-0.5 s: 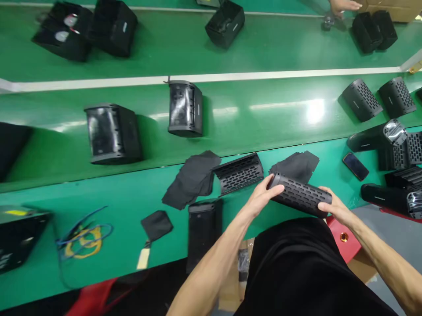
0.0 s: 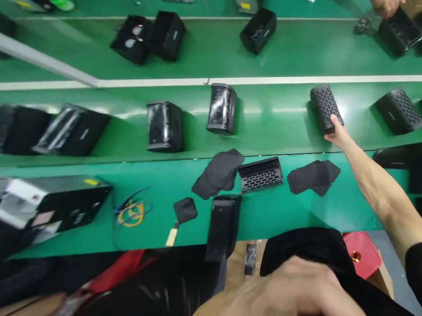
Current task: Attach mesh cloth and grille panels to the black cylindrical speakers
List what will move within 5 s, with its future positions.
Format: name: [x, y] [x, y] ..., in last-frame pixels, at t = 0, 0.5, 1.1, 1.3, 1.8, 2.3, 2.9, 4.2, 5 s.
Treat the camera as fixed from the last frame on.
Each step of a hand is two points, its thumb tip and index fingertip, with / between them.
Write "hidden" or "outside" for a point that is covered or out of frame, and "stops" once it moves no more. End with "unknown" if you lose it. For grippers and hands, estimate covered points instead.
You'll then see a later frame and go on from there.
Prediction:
black cylindrical speaker: [335, 155] [356, 108] stops
black perforated grille panel: [260, 175] [259, 175] [278, 218] [277, 220] [289, 222] [294, 220] [300, 221] [304, 226] [304, 225]
black mesh cloth: hidden hidden [314, 174] [320, 175] [323, 181] [297, 208] [303, 212] [304, 220] [304, 220]

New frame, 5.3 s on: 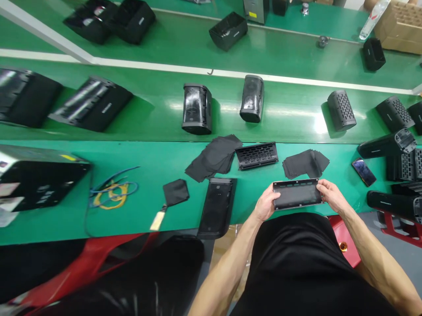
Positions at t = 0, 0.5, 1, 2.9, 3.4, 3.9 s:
black cylindrical speaker: [252, 98] [252, 98] [252, 98] hidden [368, 134] [345, 175]
black perforated grille panel: [297, 193] [297, 191] [295, 183] hidden hidden [291, 184]
black mesh cloth: [297, 195] [297, 193] [295, 185] hidden hidden [291, 185]
left hand: [281, 194]/[283, 185] [280, 192]/[283, 183] [278, 181]/[280, 177] unknown
right hand: [314, 186]/[318, 188] [313, 182]/[317, 186] [311, 172]/[315, 179] unknown

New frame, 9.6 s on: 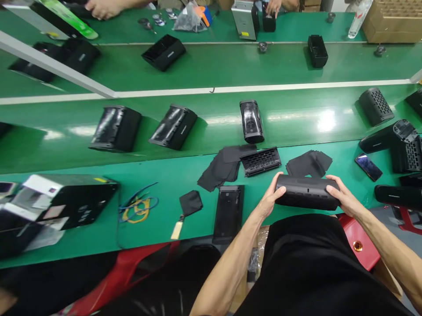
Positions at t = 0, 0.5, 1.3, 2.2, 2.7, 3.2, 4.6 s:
black cylindrical speaker: [307, 192] [307, 199] [309, 199] [307, 198] [311, 119] [331, 111] [331, 111]
black perforated grille panel: [307, 203] [306, 196] [309, 198] [307, 190] [312, 117] [333, 109] [333, 109]
black perforated grille panel: [261, 162] [261, 162] [261, 162] [261, 162] [261, 162] [259, 163] [301, 186]
black mesh cloth: hidden hidden hidden [314, 164] [314, 164] hidden [301, 187]
left hand: [285, 188]/[283, 174] [288, 190]/[287, 183] [291, 200]/[286, 179] [286, 193]/[285, 178] [278, 179]/[277, 182] [246, 161]/[243, 158] [284, 182]/[284, 181]
right hand: [327, 189]/[326, 178] [324, 194]/[323, 189] [327, 192]/[325, 191] [326, 205]/[325, 188] [323, 127]/[319, 132] unknown

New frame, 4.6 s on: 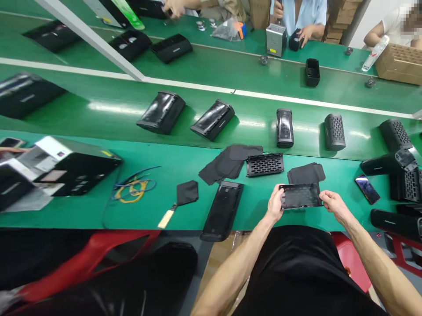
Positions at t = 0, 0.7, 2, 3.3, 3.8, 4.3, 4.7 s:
black cylindrical speaker: [285, 128] [285, 128] [285, 128] [300, 118] [311, 116] [328, 162] [296, 187]
black perforated grille panel: [301, 196] [303, 202] [300, 199] [274, 187] [267, 184] [286, 179] [291, 184]
black mesh cloth: [301, 197] [302, 204] [299, 201] [268, 193] [267, 187] [286, 179] hidden
left hand: [285, 188]/[284, 187] [290, 198]/[289, 191] [285, 192]/[286, 188] [267, 177]/[285, 183] [254, 173]/[278, 178] [268, 175]/[294, 172] [286, 183]/[300, 163]
right hand: [318, 195]/[322, 199] [320, 197]/[322, 199] [316, 195]/[320, 198] [312, 139]/[313, 141] [314, 124]/[311, 127] [339, 161]/[332, 151] [306, 183]/[317, 151]

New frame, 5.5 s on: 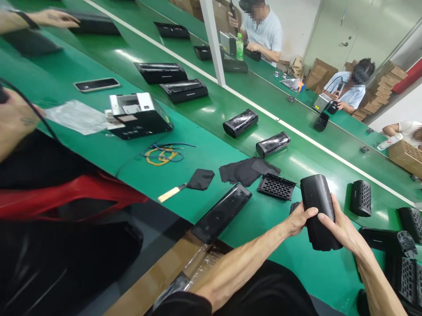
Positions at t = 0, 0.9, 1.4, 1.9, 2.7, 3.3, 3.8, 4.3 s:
black cylindrical speaker: [320, 212] [332, 212] [340, 219] [324, 232] [313, 250] [310, 246] [326, 186] [342, 181]
black perforated grille panel: [309, 224] [327, 230] [337, 235] [315, 248] [305, 266] [303, 256] [327, 186] [343, 181]
left hand: [316, 210]/[321, 198] [313, 203]/[319, 176] [312, 219]/[317, 207] [306, 233]/[305, 201] [295, 241]/[293, 219] [294, 241]/[293, 213] [292, 194]/[286, 192] [267, 186]/[262, 188]
right hand: [321, 213]/[331, 193] [341, 235]/[353, 217] [326, 236]/[340, 213] [329, 257]/[346, 225] [322, 276]/[329, 255] [324, 274]/[324, 252] [336, 195]/[330, 196] [307, 208]/[307, 211]

